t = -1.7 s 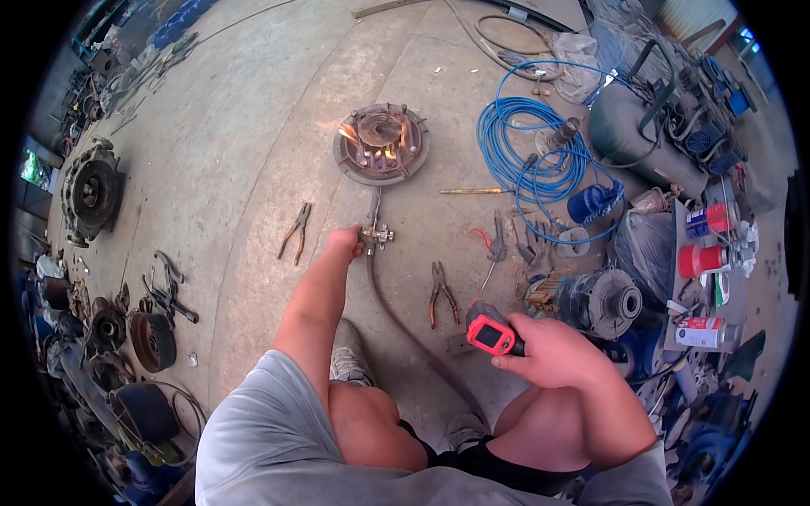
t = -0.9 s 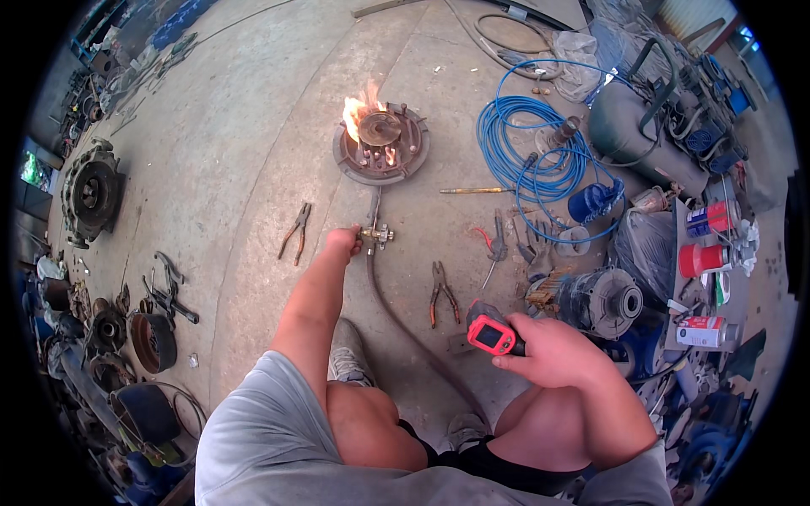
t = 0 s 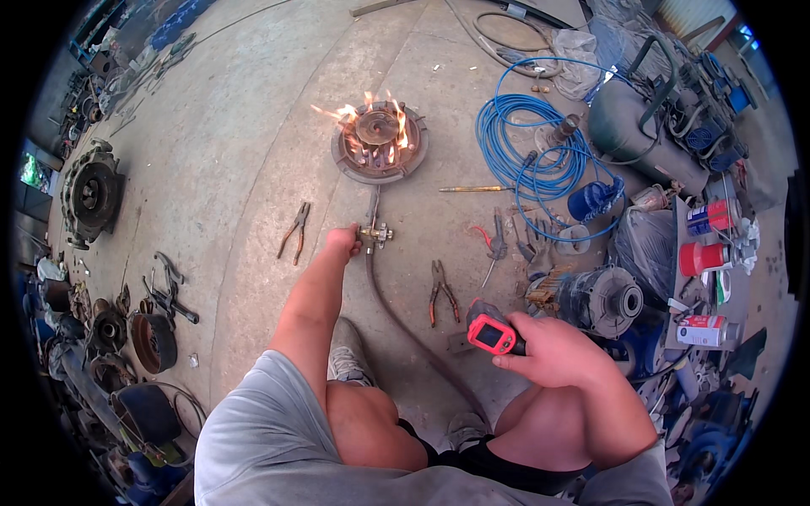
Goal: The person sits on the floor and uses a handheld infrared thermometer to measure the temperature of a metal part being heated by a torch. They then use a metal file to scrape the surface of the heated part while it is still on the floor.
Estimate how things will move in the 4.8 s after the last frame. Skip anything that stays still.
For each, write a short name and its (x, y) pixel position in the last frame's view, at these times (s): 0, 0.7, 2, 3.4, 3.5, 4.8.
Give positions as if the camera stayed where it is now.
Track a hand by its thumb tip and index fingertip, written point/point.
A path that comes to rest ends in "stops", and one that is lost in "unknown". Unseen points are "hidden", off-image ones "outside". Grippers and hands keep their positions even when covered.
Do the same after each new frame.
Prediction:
red and black infrared thermometer: (491, 331) (493, 332) (493, 332) (547, 263) (546, 263) (557, 260)
right hand: (497, 364)/(516, 337) (499, 365)/(518, 337) (500, 365)/(518, 337) (526, 302)/(534, 281) (526, 301)/(533, 281) (533, 294)/(540, 285)

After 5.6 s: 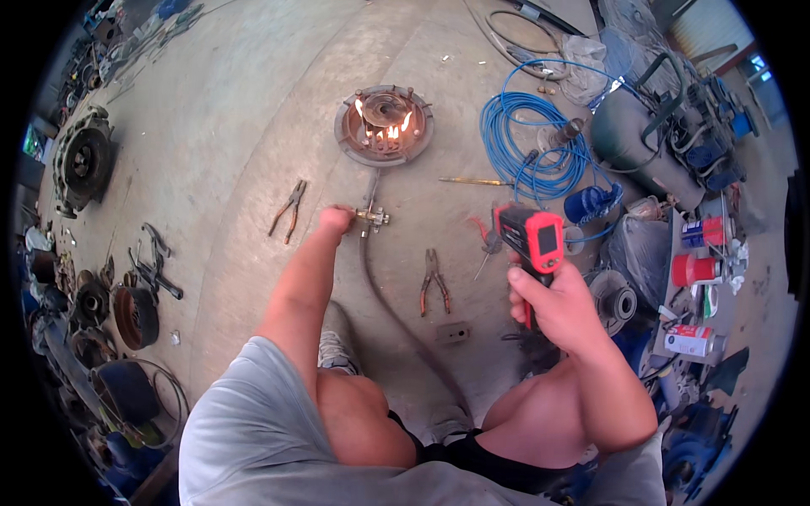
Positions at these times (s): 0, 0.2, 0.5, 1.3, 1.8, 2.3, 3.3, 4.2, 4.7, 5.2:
red and black infrared thermometer: (533, 240) (475, 154) (411, 117) (401, 117) (429, 115) (425, 114) (420, 113) (401, 87) (401, 94) (494, 318)
right hand: (511, 270)/(513, 263) (459, 195)/(459, 196) (405, 151)/(408, 163) (392, 153)/(396, 157) (422, 145)/(424, 148) (420, 143)/(423, 152) (415, 143)/(417, 146) (398, 115)/(403, 127) (397, 124)/(405, 126) (498, 347)/(504, 309)

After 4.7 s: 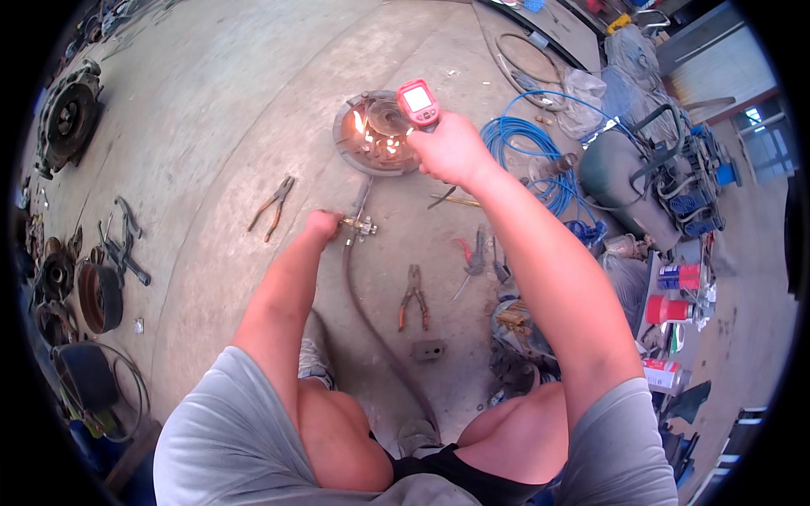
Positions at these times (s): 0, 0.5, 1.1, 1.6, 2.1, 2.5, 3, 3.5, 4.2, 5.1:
red and black infrared thermometer: (419, 106) (491, 347) (477, 369) (480, 370) (480, 365) (489, 339) (608, 333) (570, 341) (568, 344) (564, 441)
pliers with orange ribbed handles: (276, 202) (276, 202) (276, 202) (276, 202) (266, 202) (269, 200) (266, 202) (271, 204) (293, 200) (270, 217)
left hand: (341, 215)/(338, 221) (339, 216)/(339, 218) (334, 213)/(334, 218) (298, 210)/(276, 204) (278, 224)/(268, 228) (276, 221)/(270, 222) (272, 212)/(260, 216) (272, 213)/(263, 220) (289, 208)/(281, 214) (273, 216)/(262, 219)
right hand: (411, 138)/(415, 141) (495, 375)/(501, 338) (493, 397)/(491, 367) (494, 398)/(494, 369) (496, 393)/(499, 365) (507, 370)/(515, 339) (592, 365)/(619, 336) (564, 372)/(590, 363) (562, 374)/(591, 366) (547, 458)/(569, 456)

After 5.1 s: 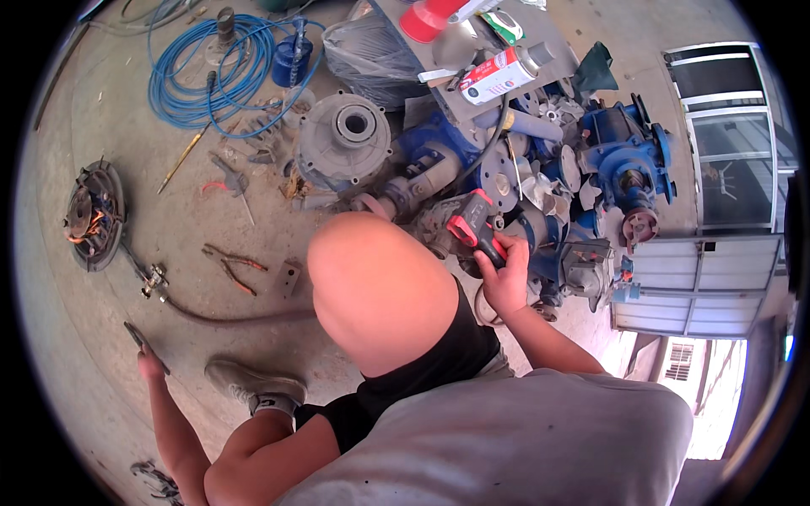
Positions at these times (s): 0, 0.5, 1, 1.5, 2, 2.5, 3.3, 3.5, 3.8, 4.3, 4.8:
pliers with orange ribbed handles: (142, 344) (125, 337) (85, 367) (82, 348) (79, 304) (75, 285) (75, 289) (67, 292) (66, 291) (77, 272) (95, 247)
left hand: (143, 339)/(146, 348) (142, 335)/(146, 341) (125, 327)/(145, 329) (139, 331)/(144, 311) (154, 337)/(163, 325) (158, 341)/(169, 329) (167, 335)/(179, 326) (167, 340)/(179, 330) (168, 346)/(180, 337) (170, 338)/(183, 329) unknown
right hand: (478, 256)/(497, 235) (446, 271)/(459, 230) (156, 330)/(176, 325) (129, 315)/(123, 314) (115, 280)/(114, 270) (104, 265)/(108, 259) (108, 265)/(109, 257) (99, 273)/(101, 264) (93, 271)/(95, 266) (111, 251)/(114, 254) (132, 228)/(130, 228)

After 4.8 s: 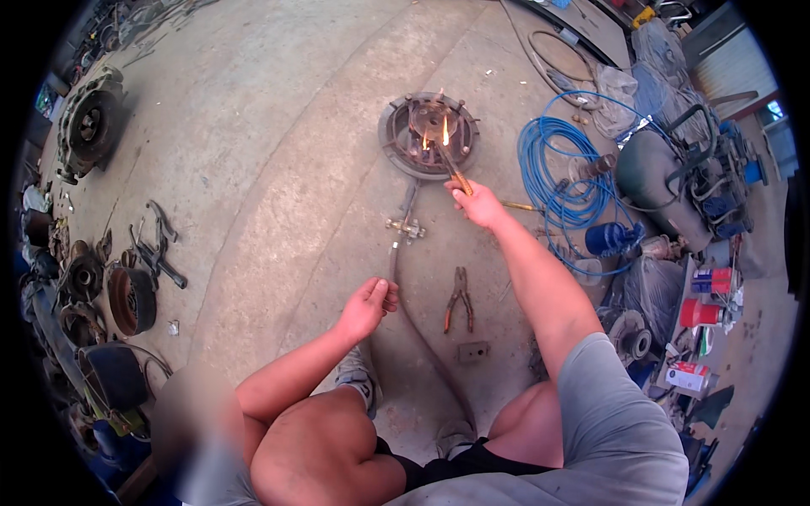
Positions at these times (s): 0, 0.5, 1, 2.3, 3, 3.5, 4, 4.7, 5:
pliers with orange ribbed handles: (456, 172) (455, 172) (480, 303) (441, 167) (473, 293) (450, 332) (461, 332) (492, 353) (490, 356)
right hand: (452, 192)/(446, 188) (447, 191)/(443, 185) (497, 317)/(503, 314) (433, 182)/(432, 186) (486, 315)/(493, 315) (481, 358)/(472, 355) (487, 347)/(479, 348) (511, 375)/(513, 368) (510, 379)/(513, 372)

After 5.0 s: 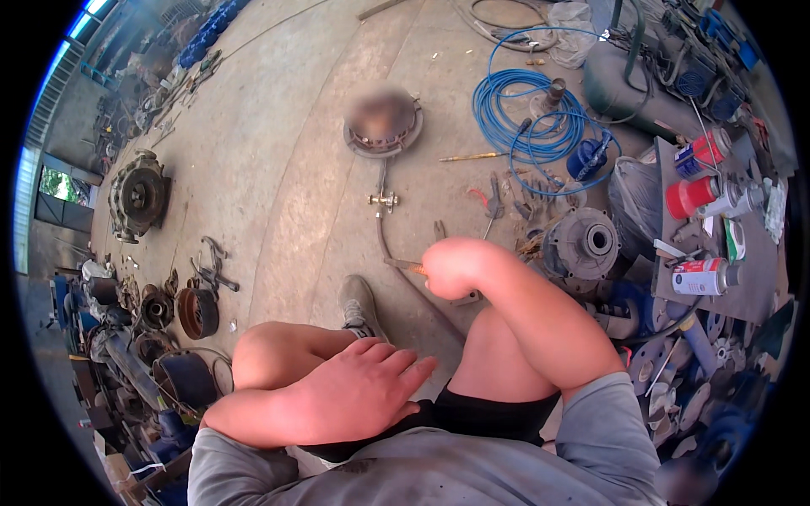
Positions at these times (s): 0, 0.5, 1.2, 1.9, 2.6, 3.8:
pliers with orange ribbed handles: (409, 266) (405, 270) (427, 266) (415, 272) stops
left hand: (418, 409)/(429, 362) (408, 407)/(418, 360) (410, 376)/(422, 338) (401, 409)/(422, 362) (396, 415)/(412, 364) (391, 420)/(410, 370)
right hand: (432, 286)/(445, 284) (432, 287)/(442, 286) (448, 283)/(456, 278) (441, 288)/(451, 284) stops

